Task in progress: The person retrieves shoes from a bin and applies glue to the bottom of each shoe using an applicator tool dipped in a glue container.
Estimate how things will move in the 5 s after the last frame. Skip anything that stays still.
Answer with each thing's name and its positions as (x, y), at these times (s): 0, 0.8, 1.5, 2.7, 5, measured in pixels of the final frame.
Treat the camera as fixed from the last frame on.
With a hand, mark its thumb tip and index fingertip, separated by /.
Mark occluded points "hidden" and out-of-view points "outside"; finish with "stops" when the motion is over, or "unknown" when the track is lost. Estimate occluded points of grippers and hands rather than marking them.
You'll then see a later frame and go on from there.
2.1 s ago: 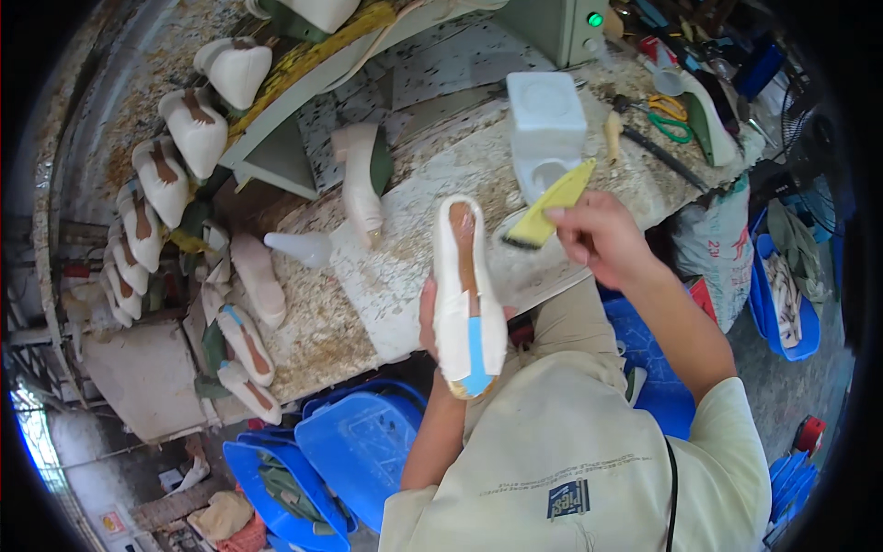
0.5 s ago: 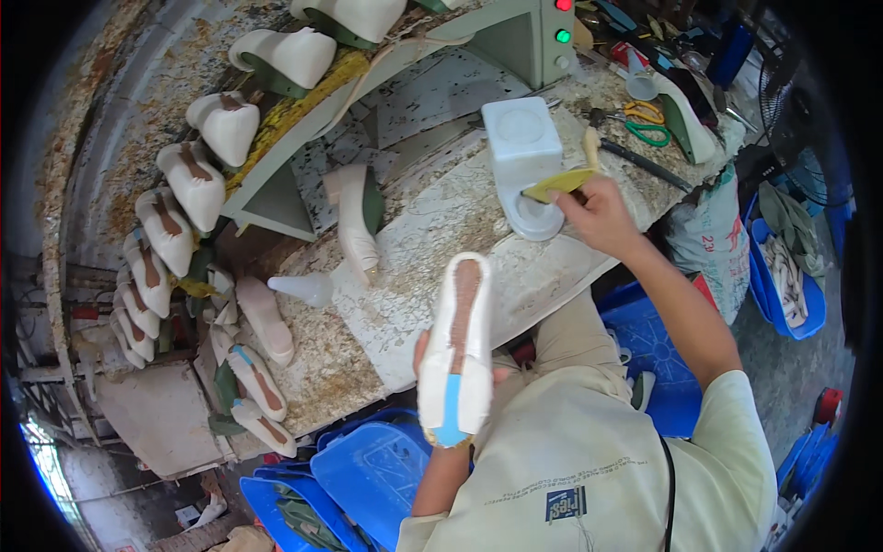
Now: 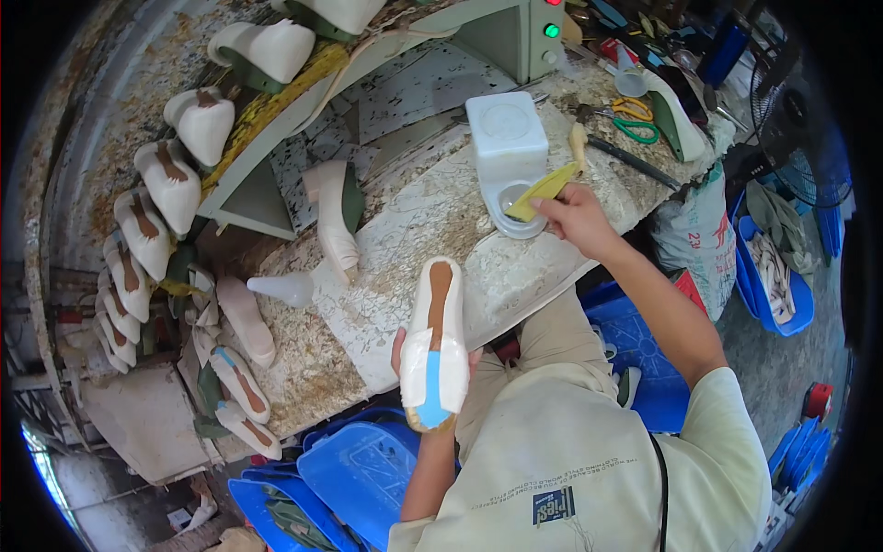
yellow glue brush: (542, 192) (520, 359) (544, 382) (542, 281) (503, 228)
white shoe with gold toe: (435, 342) (419, 334) (434, 373) (452, 349) hidden
left hand: (479, 353)/(414, 326) (459, 340)/(384, 300) (472, 406)/(437, 333) (437, 339)/(434, 297) (527, 406)/(521, 412)
right hand: (535, 206)/(537, 214) (453, 414)/(447, 408) (473, 434)/(445, 430) (508, 361)/(497, 356) (639, 328)/(639, 317)

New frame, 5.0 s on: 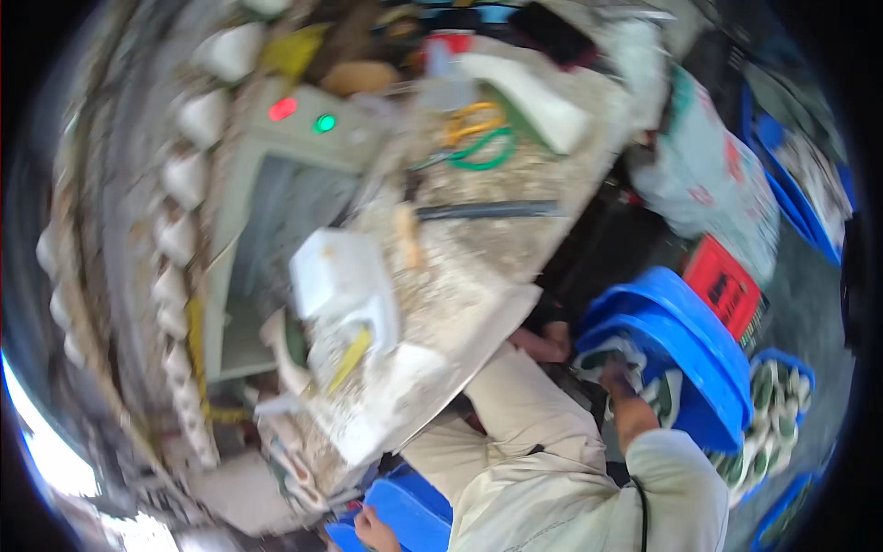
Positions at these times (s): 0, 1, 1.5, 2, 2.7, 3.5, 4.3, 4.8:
yellow glue brush: (349, 359) (349, 359) (349, 359) (349, 359) (349, 359) (349, 359) (349, 359) (346, 339)
white shoe with gold toe: hidden hidden hidden hidden hidden hidden (304, 535) (234, 505)
left hand: (364, 507)/(369, 509) (381, 512)/(384, 515) (379, 494)/(380, 498) (383, 503)/(384, 505) (378, 492)/(379, 495) (433, 460)/(435, 465) (278, 516)/(305, 492) (228, 516)/(224, 497)
right hand: (600, 372)/(604, 353) (568, 400)/(581, 376) (573, 385)/(581, 360) (575, 382)/(579, 364) (571, 380)/(587, 363) (590, 317)/(604, 307) outside (239, 451)/(233, 449)

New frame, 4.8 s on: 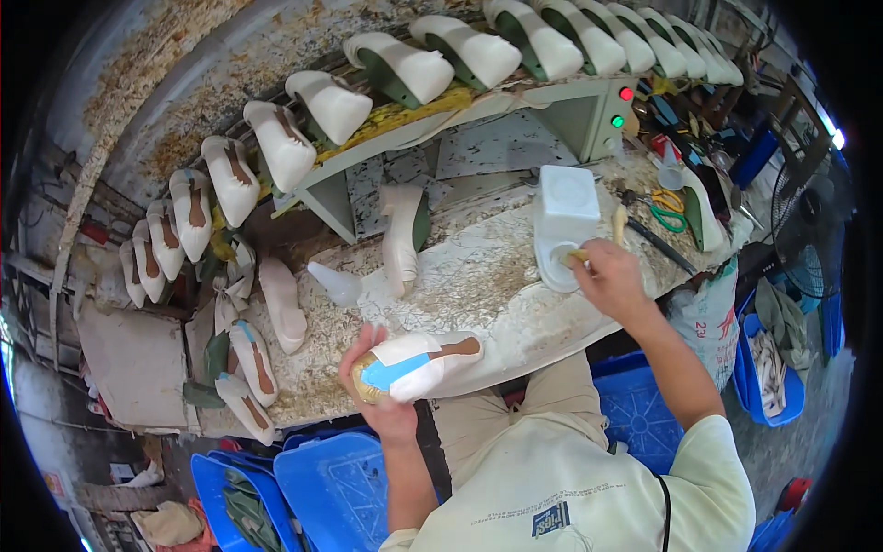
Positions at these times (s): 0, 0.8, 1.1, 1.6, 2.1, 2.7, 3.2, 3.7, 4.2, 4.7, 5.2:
yellow glue brush: (578, 255) (606, 271) (609, 257) (604, 287) (578, 253) (579, 257) (561, 291) (533, 332) (572, 345) (559, 317) (549, 404)
white shoe with gold toe: (417, 364) (389, 311) (405, 310) (463, 305) (450, 323) (458, 330) (495, 304) (493, 323) (501, 340) (523, 337) (517, 326)
left hand: (384, 387)/(353, 345) (332, 320)/(344, 294) (347, 310)/(361, 304) (408, 312)/(418, 306) (485, 341)/(444, 299) (491, 346)/(449, 306) (534, 324)/(499, 272) (535, 357)/(522, 321) (536, 388)/(532, 345) (545, 375)/(539, 341) (547, 368)/(544, 328)
right hand: (575, 266)/(583, 257) (579, 250)/(581, 265) (584, 243)/(584, 257) (603, 253)/(602, 264) (595, 241)/(594, 234) (588, 246)/(584, 245) (573, 272)/(566, 277) (526, 328)/(523, 315) (554, 344)/(552, 335) (559, 316)/(545, 313) (557, 352)/(554, 335)

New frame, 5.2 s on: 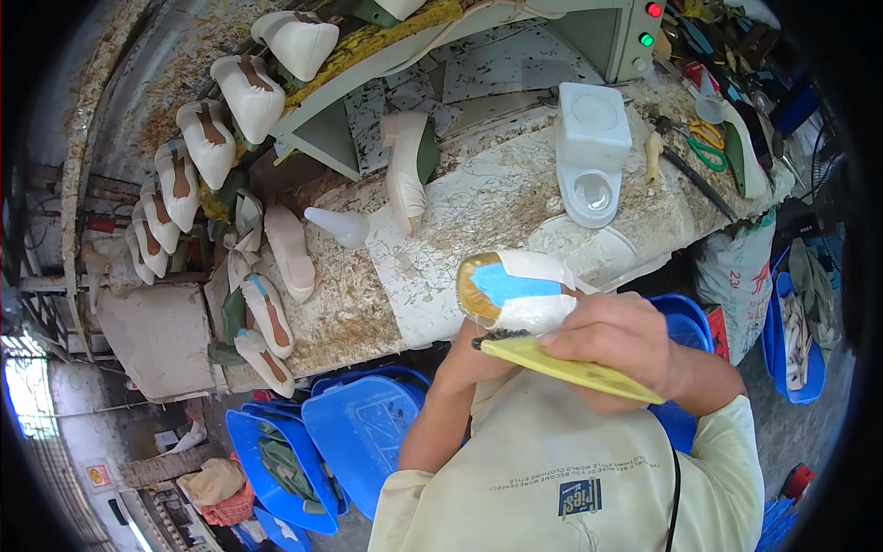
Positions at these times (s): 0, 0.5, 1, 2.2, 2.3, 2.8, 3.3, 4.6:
yellow glue brush: (568, 367) (618, 310) (649, 173) (567, 285) (572, 254) (579, 207) (540, 306) (590, 203)
white shoe with gold toe: (524, 291) (516, 272) (528, 268) (505, 266) (510, 277) (524, 287) (469, 244) (477, 264)
left hand: (560, 347)/(559, 295) (552, 329)/(551, 268) (552, 310)/(539, 258) (454, 240)/(508, 228) (458, 249)/(512, 239) (477, 260)/(525, 254) (413, 227)/(468, 201) (420, 276)/(459, 220)
right hand: (567, 346)/(563, 325) (592, 336)/(588, 310) (630, 194)/(626, 187) (556, 302)/(551, 290) (559, 271)/(554, 261) (566, 233)/(560, 223) (532, 332)/(523, 317) (555, 244)/(557, 235)

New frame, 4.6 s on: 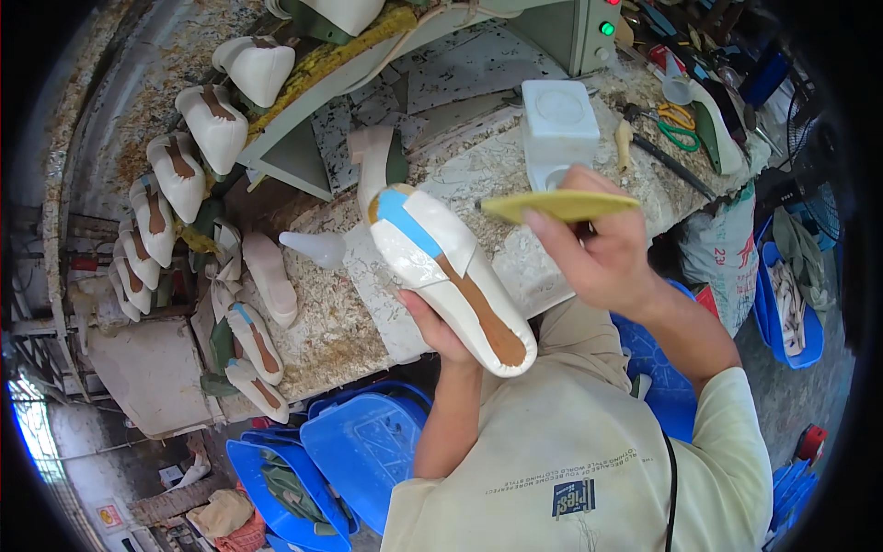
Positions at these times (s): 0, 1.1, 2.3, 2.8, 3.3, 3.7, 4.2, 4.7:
yellow glue brush: (557, 207) (583, 184) (555, 339) (598, 315) (580, 267) (588, 246) (596, 198) (582, 173)
white shoe with gold toe: (450, 279) (484, 289) (479, 287) (495, 312) (502, 290) (521, 296) (519, 284) hidden
left hand: (392, 297)/(428, 236) (530, 301)/(460, 264) (525, 301)/(453, 242) (536, 338)/(490, 261) (514, 291)/(481, 242) (499, 279)/(503, 242) (524, 291)/(490, 240) unknown
right hand: (524, 255)/(525, 245) (587, 184)/(586, 187) (514, 357)/(516, 345) (553, 351)/(548, 339) (570, 310)/(555, 300) (591, 285)/(580, 275) (616, 213)/(614, 209) (670, 275)/(685, 290)

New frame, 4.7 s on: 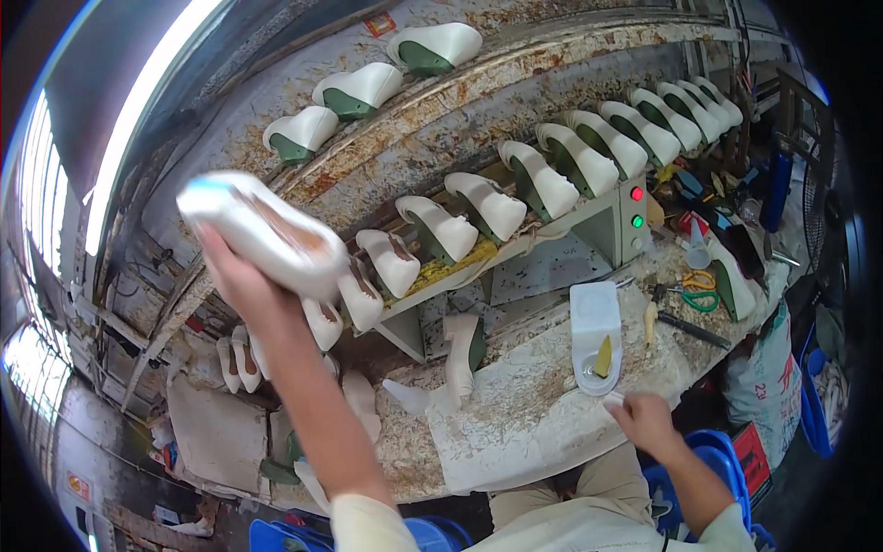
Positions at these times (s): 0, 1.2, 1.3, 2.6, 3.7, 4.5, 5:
yellow glue brush: (603, 357) (603, 357) (603, 357) (603, 357) (621, 369) (605, 356) (543, 421)
white shoe with gold toe: hidden hidden hidden (535, 416) (509, 417) (509, 417) (499, 428)
left hand: (206, 232)/(229, 205) (564, 480)/(556, 476) (569, 484)/(560, 480) (556, 432)/(523, 396) (535, 425)/(503, 399) (534, 427)/(503, 394) (529, 447)/(504, 405)
right hand: (614, 411)/(632, 420) (717, 494)/(720, 495) (718, 495)/(721, 495) (608, 359)/(621, 346) (598, 369)/(598, 376) (581, 359)/(586, 368) (506, 424)/(501, 423)

